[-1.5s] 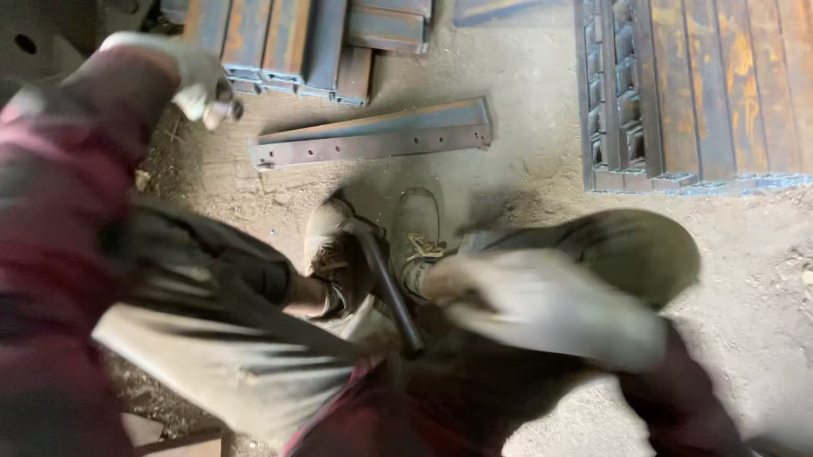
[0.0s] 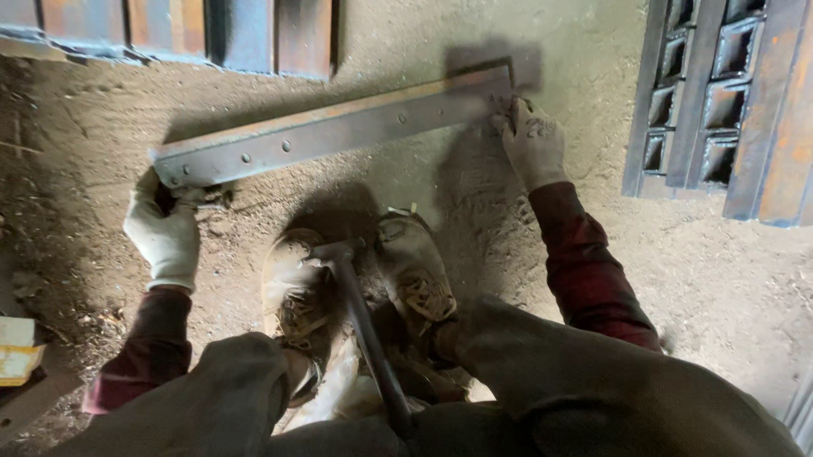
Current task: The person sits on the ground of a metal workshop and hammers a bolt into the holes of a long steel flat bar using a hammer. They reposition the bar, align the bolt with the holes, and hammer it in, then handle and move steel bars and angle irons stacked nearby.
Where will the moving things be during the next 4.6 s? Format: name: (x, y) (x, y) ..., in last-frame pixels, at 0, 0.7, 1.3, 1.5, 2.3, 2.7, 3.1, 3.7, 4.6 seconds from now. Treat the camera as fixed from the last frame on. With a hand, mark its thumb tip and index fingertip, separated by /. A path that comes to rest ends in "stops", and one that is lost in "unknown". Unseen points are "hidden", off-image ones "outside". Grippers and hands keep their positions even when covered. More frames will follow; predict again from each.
bolt-like steel punch: (210, 197) (204, 204) (204, 204) (204, 204) (204, 204) (207, 204) (167, 226) (164, 201) (222, 224)
left hand: (196, 188)/(163, 164) (170, 171)/(146, 153) (184, 189)/(149, 169) (190, 195)/(148, 148) (171, 188)/(131, 155) (203, 224)/(183, 201) (143, 231)/(129, 218) (165, 222)/(129, 161) (234, 212)/(203, 223)
right hand: (505, 122)/(515, 103) (505, 97)/(512, 76) (508, 106)/(533, 79) (510, 115)/(528, 65) (519, 118)/(521, 66) (519, 104)/(519, 79) (501, 92)/(511, 97) (509, 101)/(518, 101) (518, 99)/(524, 65)

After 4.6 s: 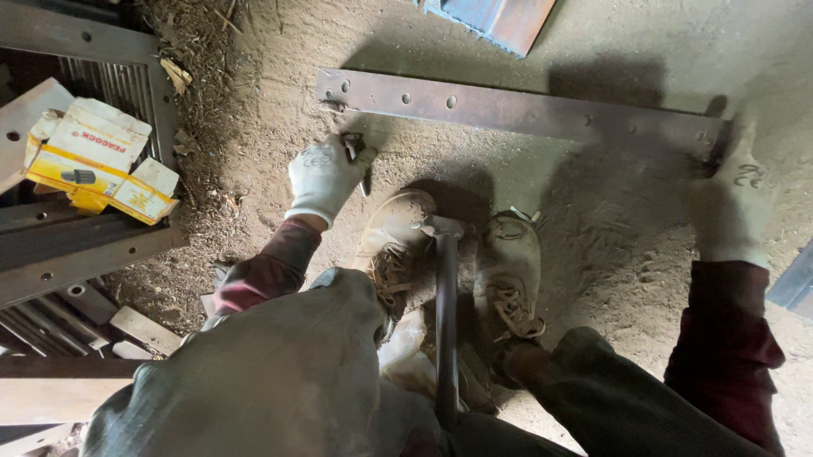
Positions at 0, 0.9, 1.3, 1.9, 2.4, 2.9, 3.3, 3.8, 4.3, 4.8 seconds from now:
hammer with metal handle: (446, 307) (446, 307) (446, 307) (446, 307) (446, 307) (446, 307) (458, 281) (545, 301) outside (516, 256)
bolt-like steel punch: (356, 159) (464, 72) (437, 79) (442, 88) (456, 75) (463, 75) (470, 77) (478, 90) (498, 77) (477, 77)
left hand: (368, 152)/(336, 151) (458, 97)/(455, 86) (458, 88)/(460, 94) (443, 100)/(455, 92) (470, 94)/(464, 89) (471, 88)/(468, 77) (478, 92)/(476, 79) (481, 95)/(480, 79) (485, 94)/(489, 64) (481, 98)/(482, 76)
right hand: (712, 154)/(740, 120) (722, 155)/(746, 125) (721, 161)/(756, 123) (722, 178)/(748, 147) (747, 246)/outside (469, 346)/(503, 309) (453, 315)/(487, 277) (511, 333)/(511, 284) outside (490, 292)/(488, 304)

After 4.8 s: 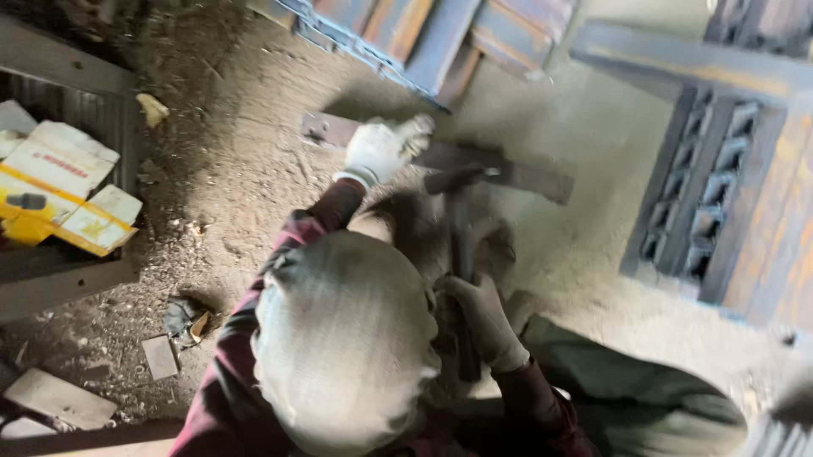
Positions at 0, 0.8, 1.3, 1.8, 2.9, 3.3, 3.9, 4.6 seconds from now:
hammer with metal handle: (462, 254) (450, 319) (450, 319) (450, 319) (450, 319) (450, 319) (450, 319) (467, 300)
steel flat bar with holes: (438, 156) (444, 164) (436, 166) (438, 167) (428, 168) (416, 167) (430, 165) (430, 165)
bolt-like steel punch: (414, 129) (345, 115) (263, 96) (277, 86) (358, 90) (489, 148) (490, 182) (497, 168)
left hand: (418, 144)/(417, 129) (353, 120)/(336, 124) (296, 105)/(294, 113) (307, 99)/(307, 105) (371, 101)/(379, 111) (487, 164)/(490, 166) (479, 183)/(487, 166) (489, 179)/(495, 164)
right hand: (446, 287)/(445, 297) (547, 199)/(559, 178) (543, 203)/(562, 185) (546, 199)/(555, 183) (538, 206)/(541, 204) (540, 203)/(544, 195) (516, 237)/(552, 214) (455, 356)/(446, 347)

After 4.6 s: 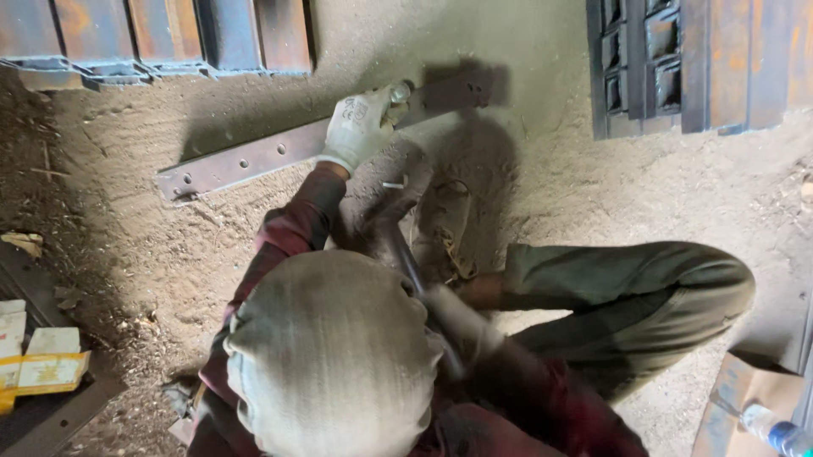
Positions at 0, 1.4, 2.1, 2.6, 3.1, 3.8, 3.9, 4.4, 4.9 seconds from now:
hammer with metal handle: (409, 264) (426, 262) (394, 280) (388, 261) stops
steel flat bar with holes: (323, 137) (323, 137) (387, 183) (368, 197) stops
bolt-like steel punch: (399, 96) (369, 105) hidden hidden hidden hidden hidden hidden hidden
steel channel piece: hidden hidden (324, 92) (324, 92) (343, 82) (393, 85) (390, 75) outside outside
left hand: (396, 113)/(395, 92) (314, 192)/(296, 159) (244, 271)/(248, 265) (131, 246)/(163, 238) (340, 119)/(312, 103) (397, 110)/(366, 94) (393, 99)/(368, 87) outside outside
right hand: (417, 329)/(410, 321) (430, 324)/(426, 308) (396, 341)/(417, 338) (508, 430)/(491, 366) (424, 350)/(411, 309) (397, 202)/(390, 159) (384, 204)/(378, 166) (351, 178)/(349, 153) (328, 170)/(328, 153)

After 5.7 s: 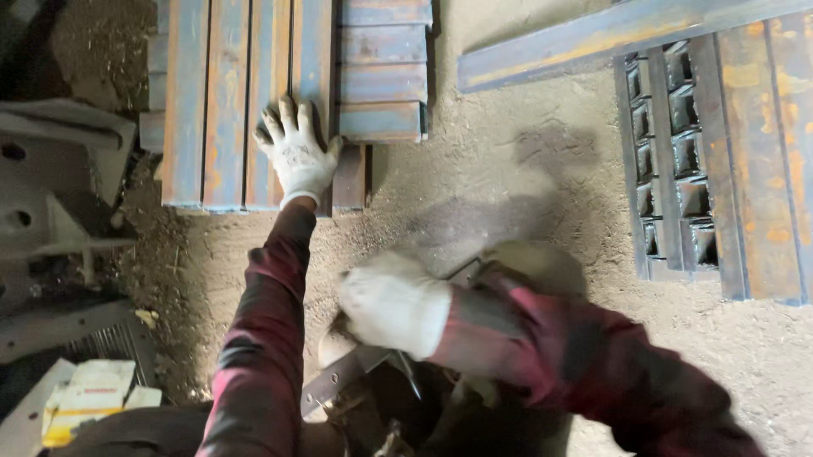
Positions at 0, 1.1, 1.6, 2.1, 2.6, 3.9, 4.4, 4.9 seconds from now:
steel channel piece: (629, 32) (549, 56) (630, 74) (625, 75) (625, 73) (596, 193) (432, 251) (410, 260)
blue-gray steel channel piece: hidden hidden (578, 87) (589, 102) (580, 108) (523, 132) stops
left hand: (339, 141)/(301, 100) (339, 139)/(305, 103) (346, 137)/(313, 102) (350, 136)/(316, 101) (354, 136)/(321, 96) unknown
right hand: (360, 323)/(360, 293) (559, 72)/(589, 47) (545, 38)/(579, 19) (539, 121)/(559, 80) (570, 137)/(570, 83) (577, 213)/(578, 194) (416, 274)/(412, 256) (446, 286)/(428, 262)

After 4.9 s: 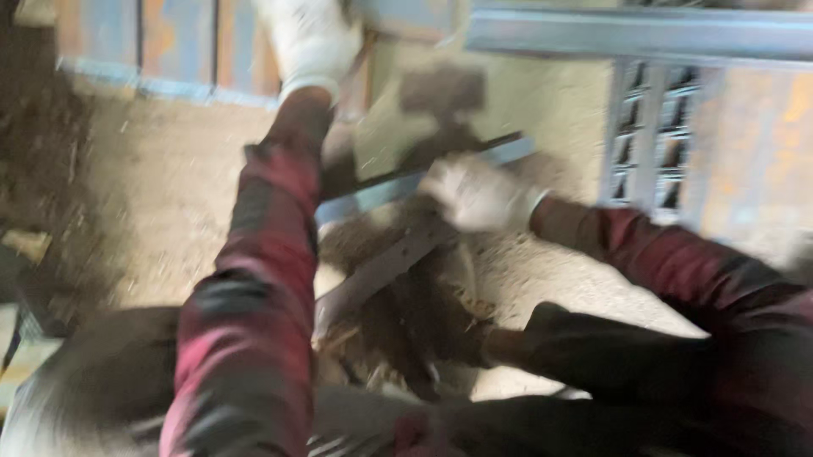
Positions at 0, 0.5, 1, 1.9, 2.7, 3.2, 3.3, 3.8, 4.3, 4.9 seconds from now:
steel flat bar with holes: (381, 270) (381, 270) (362, 246) (385, 162) (376, 168) (368, 154) (367, 152) (381, 165) stops
steel channel piece: (413, 184) (395, 172) (383, 170) (390, 185) stops
left hand: (354, 16)/(331, 4) (345, 93)/(303, 42) (347, 262)/(353, 239) (397, 193)/(394, 137) (358, 204)/(338, 145) (248, 219)/(203, 206) (240, 217)/(198, 203) (243, 218)/(207, 203) (251, 215)/(208, 203) (395, 247)/(399, 236)
right hand: (448, 216)/(429, 188) (439, 235)/(413, 214) (453, 214)/(439, 199) (605, 161)/(606, 144) (562, 161)/(562, 144) unknown

